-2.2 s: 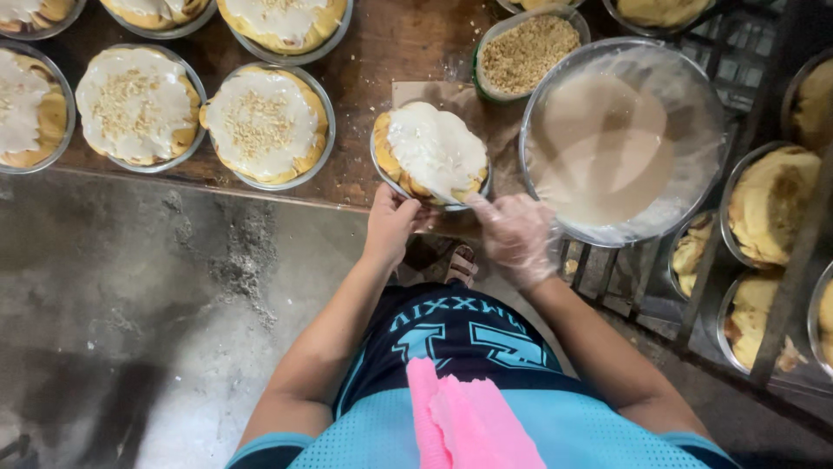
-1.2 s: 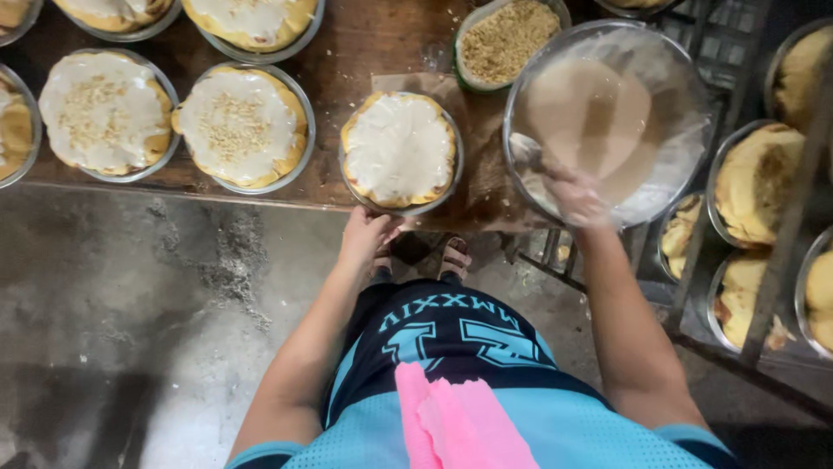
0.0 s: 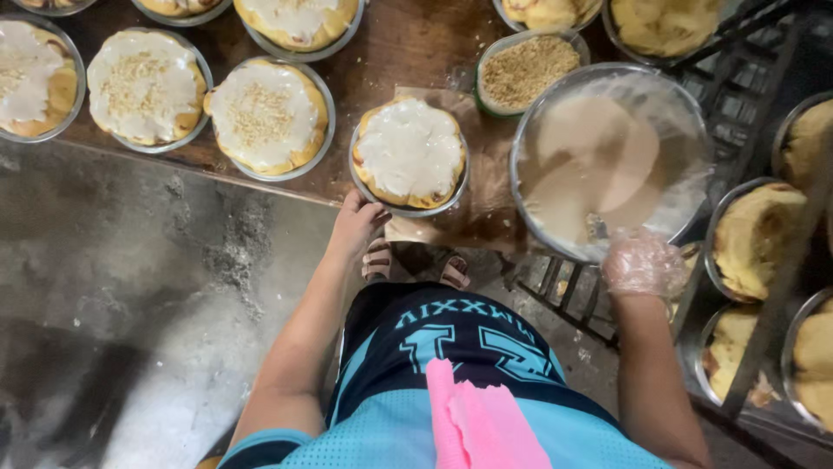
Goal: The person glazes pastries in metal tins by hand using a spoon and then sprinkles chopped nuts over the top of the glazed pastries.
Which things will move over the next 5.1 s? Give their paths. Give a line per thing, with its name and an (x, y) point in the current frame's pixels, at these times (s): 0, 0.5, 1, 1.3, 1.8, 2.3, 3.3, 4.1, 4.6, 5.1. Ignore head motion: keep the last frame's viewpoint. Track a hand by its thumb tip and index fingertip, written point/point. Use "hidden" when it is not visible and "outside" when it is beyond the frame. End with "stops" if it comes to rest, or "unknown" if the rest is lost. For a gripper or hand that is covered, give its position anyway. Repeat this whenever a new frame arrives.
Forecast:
large pastry in round metal tin: (409, 155) (393, 183) (386, 148) (385, 143) (388, 138) (388, 138) (379, 133) (324, 107) (320, 59) (373, 12)
small swirled pastry in round metal tin: hidden outside outside outside outside outside outside outside (389, 113) (377, 216)
metal spoon: (604, 234) (554, 233) (487, 230) stops
left hand: (378, 207)/(377, 194) (362, 231)/(358, 209) (344, 187)/(347, 170) (344, 185)/(348, 169) (344, 183)/(349, 161) (340, 185)/(345, 160) (341, 183)/(342, 158) (280, 170)/(276, 140) (290, 130)/(281, 102) (362, 64)/(355, 57)
right hand: (619, 250)/(620, 238) (499, 118)/(497, 110) (511, 123)/(511, 117) (430, 107)/(431, 101) (387, 127)/(376, 122) (494, 109)/(488, 107) (351, 75)/(340, 66) (458, 15)/(457, 7) (418, 175)/(425, 157) (427, 273)/(425, 262)

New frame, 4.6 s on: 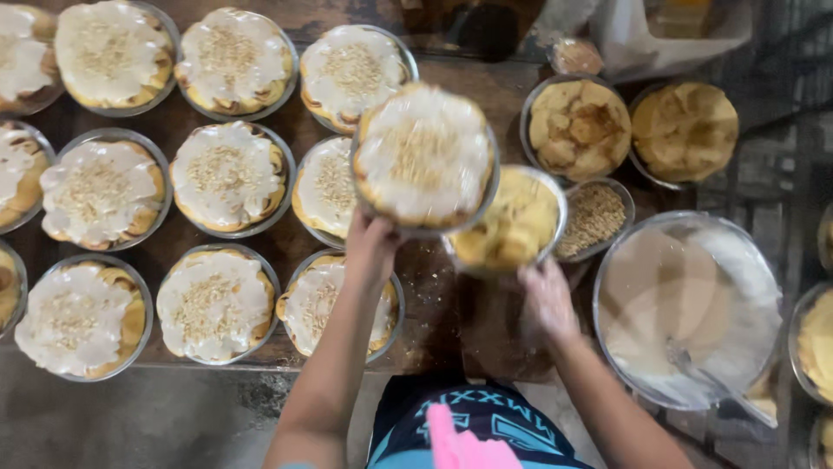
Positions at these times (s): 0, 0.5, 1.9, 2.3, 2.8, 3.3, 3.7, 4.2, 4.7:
large pastry in round metal tin: (424, 158) (455, 102) hidden hidden hidden hidden hidden hidden hidden
small swirled pastry in round metal tin: (508, 219) (479, 312) (556, 327) (556, 327) (503, 237) (441, 244) (452, 243) (459, 270) (468, 250)
metal spoon: (716, 383) (716, 383) (601, 321) (588, 313) (513, 212) (456, 226) (480, 244) (601, 309) (553, 279)
left hand: (390, 224)/(381, 196) (440, 148)/(433, 140) (513, 324)/(510, 313) (548, 320)/(543, 304) (471, 283)/(469, 269) (414, 285)/(417, 271) (404, 264)/(406, 262) (398, 265)/(393, 255) (456, 302)/(456, 290)
right hand: (523, 272)/(522, 250) (514, 362)/(506, 346) (622, 325)/(614, 324) (597, 329)/(575, 318) (528, 228)/(518, 220) (480, 240)/(477, 242) (508, 264)/(494, 254) (610, 329)/(599, 310) (565, 290)/(559, 275)

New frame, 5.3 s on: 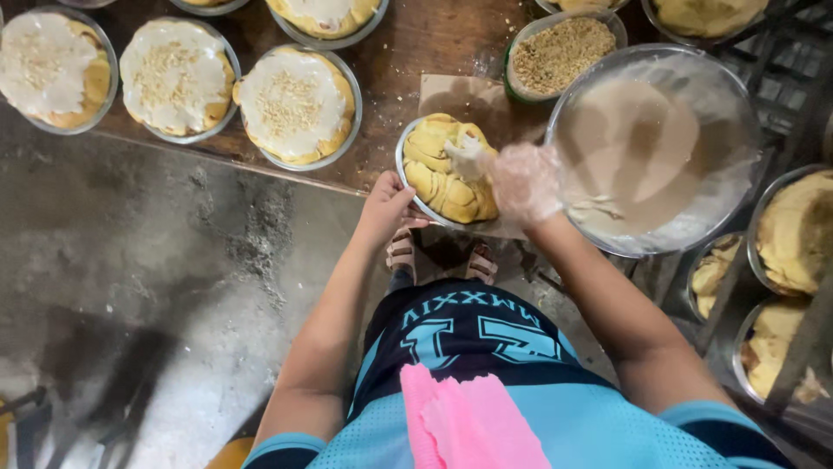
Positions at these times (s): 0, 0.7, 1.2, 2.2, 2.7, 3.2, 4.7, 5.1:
small swirled pastry in round metal tin: (449, 169) (436, 180) (443, 142) (460, 141) (473, 161) (459, 149) (394, 179) (415, 191)
metal spoon: (476, 158) (509, 214) (562, 183) (495, 146) (610, 178) (543, 178) (499, 205) (494, 193)
left hand: (411, 188)/(410, 185) (388, 192)/(388, 190) (426, 200)/(427, 190) (448, 183)/(447, 165) (426, 187)/(425, 179) (438, 194)/(439, 185) (391, 204)/(396, 199) (398, 231)/(400, 215)
right hand: (501, 172)/(495, 171) (537, 224)/(518, 220) (563, 196)/(555, 191) (523, 158)/(519, 157) (625, 195)/(621, 191) (551, 187)/(545, 174) (511, 216)/(507, 210) (485, 218)/(477, 200)

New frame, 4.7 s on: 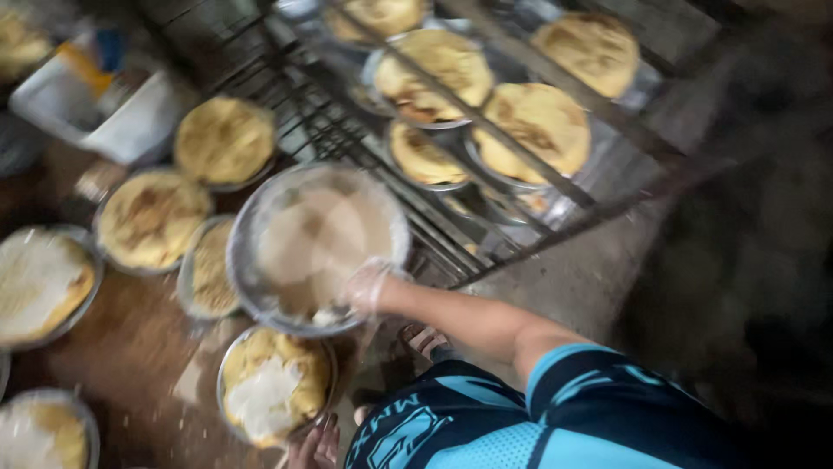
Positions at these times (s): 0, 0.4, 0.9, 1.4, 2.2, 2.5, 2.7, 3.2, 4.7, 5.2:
small swirled pastry in round metal tin: (275, 386) (289, 378) (298, 338) (286, 338) (284, 370) (275, 361) (274, 349) (253, 353) (257, 326) (247, 330)
metal spoon: (338, 313) (320, 318) (292, 325) (276, 347) (289, 376) (331, 308) (351, 275) (274, 338) (306, 291) (242, 334)
left hand: (288, 406)/(291, 395) (305, 421)/(296, 408) (316, 371)/(310, 367) (316, 367)/(304, 362) (282, 413)/(276, 404) (279, 428)/(265, 428) (309, 398)/(304, 395) (280, 385)/(271, 380) (288, 368)/(282, 362) (288, 356)/(278, 353)
right hand: (352, 309)/(349, 306) (334, 338)/(315, 336) (321, 317)/(314, 319) (309, 337)/(289, 332) (297, 357)/(287, 364) (358, 266)/(345, 276) (369, 276)/(362, 280) (299, 370)/(284, 336) (324, 280)/(311, 284) (256, 327)/(274, 320)

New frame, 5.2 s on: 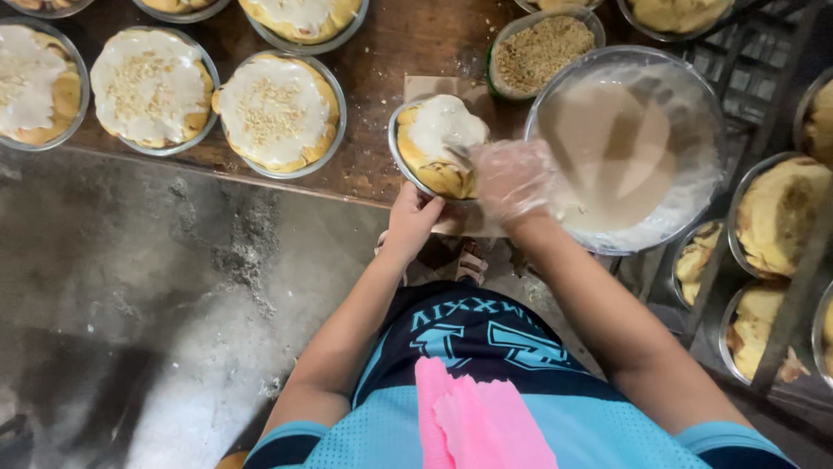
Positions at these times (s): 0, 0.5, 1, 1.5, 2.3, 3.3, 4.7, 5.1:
small swirled pastry in round metal tin: (441, 147) (441, 143) (449, 152) (435, 140) (436, 160) (432, 167) (424, 156) (410, 154)
metal spoon: (462, 156) (459, 167) (575, 207) (528, 130) (453, 150) hidden (450, 173) (499, 173)
left hand: (441, 200)/(438, 188) (434, 195)/(434, 181) (413, 204)/(414, 195) (419, 204)/(421, 194) (416, 202)/(416, 189) (387, 196)/(391, 193) (416, 194)/(414, 187) (383, 199)/(386, 185)
right hand: (478, 167)/(487, 176) (480, 170)/(487, 181) (607, 225)/(601, 210) (585, 141)/(557, 129) (476, 153)/(468, 153) (559, 190)/(557, 189) (470, 189)/(469, 181) (518, 185)/(509, 183)

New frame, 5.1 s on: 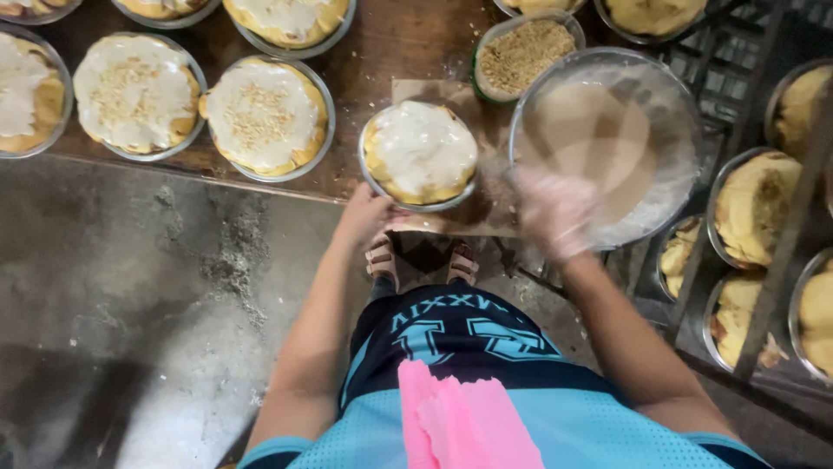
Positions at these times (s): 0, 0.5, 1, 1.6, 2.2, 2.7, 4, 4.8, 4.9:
small swirled pastry in round metal tin: (419, 154) (425, 151) (416, 156) (420, 158) (405, 161) (414, 164) (402, 185) stops
metal spoon: (509, 177) (516, 175) (453, 161) (454, 172) (455, 184) (471, 202) hidden hidden hidden
left hand: (390, 198)/(393, 183) (414, 206)/(414, 197) (426, 202)/(424, 196) (425, 209)/(423, 202) (398, 201)/(399, 187) (377, 190)/(375, 184) (299, 274)/(292, 273) (399, 248)/(399, 238) (399, 241)/(398, 234)
right hand: (528, 189)/(518, 187) (526, 189)/(520, 178) (445, 223)/(457, 175) (424, 180)/(442, 151) (441, 230)/(463, 194) (491, 208)/(480, 194) (517, 81)/(524, 74) (506, 83)/(521, 66) (518, 74)/(520, 59)

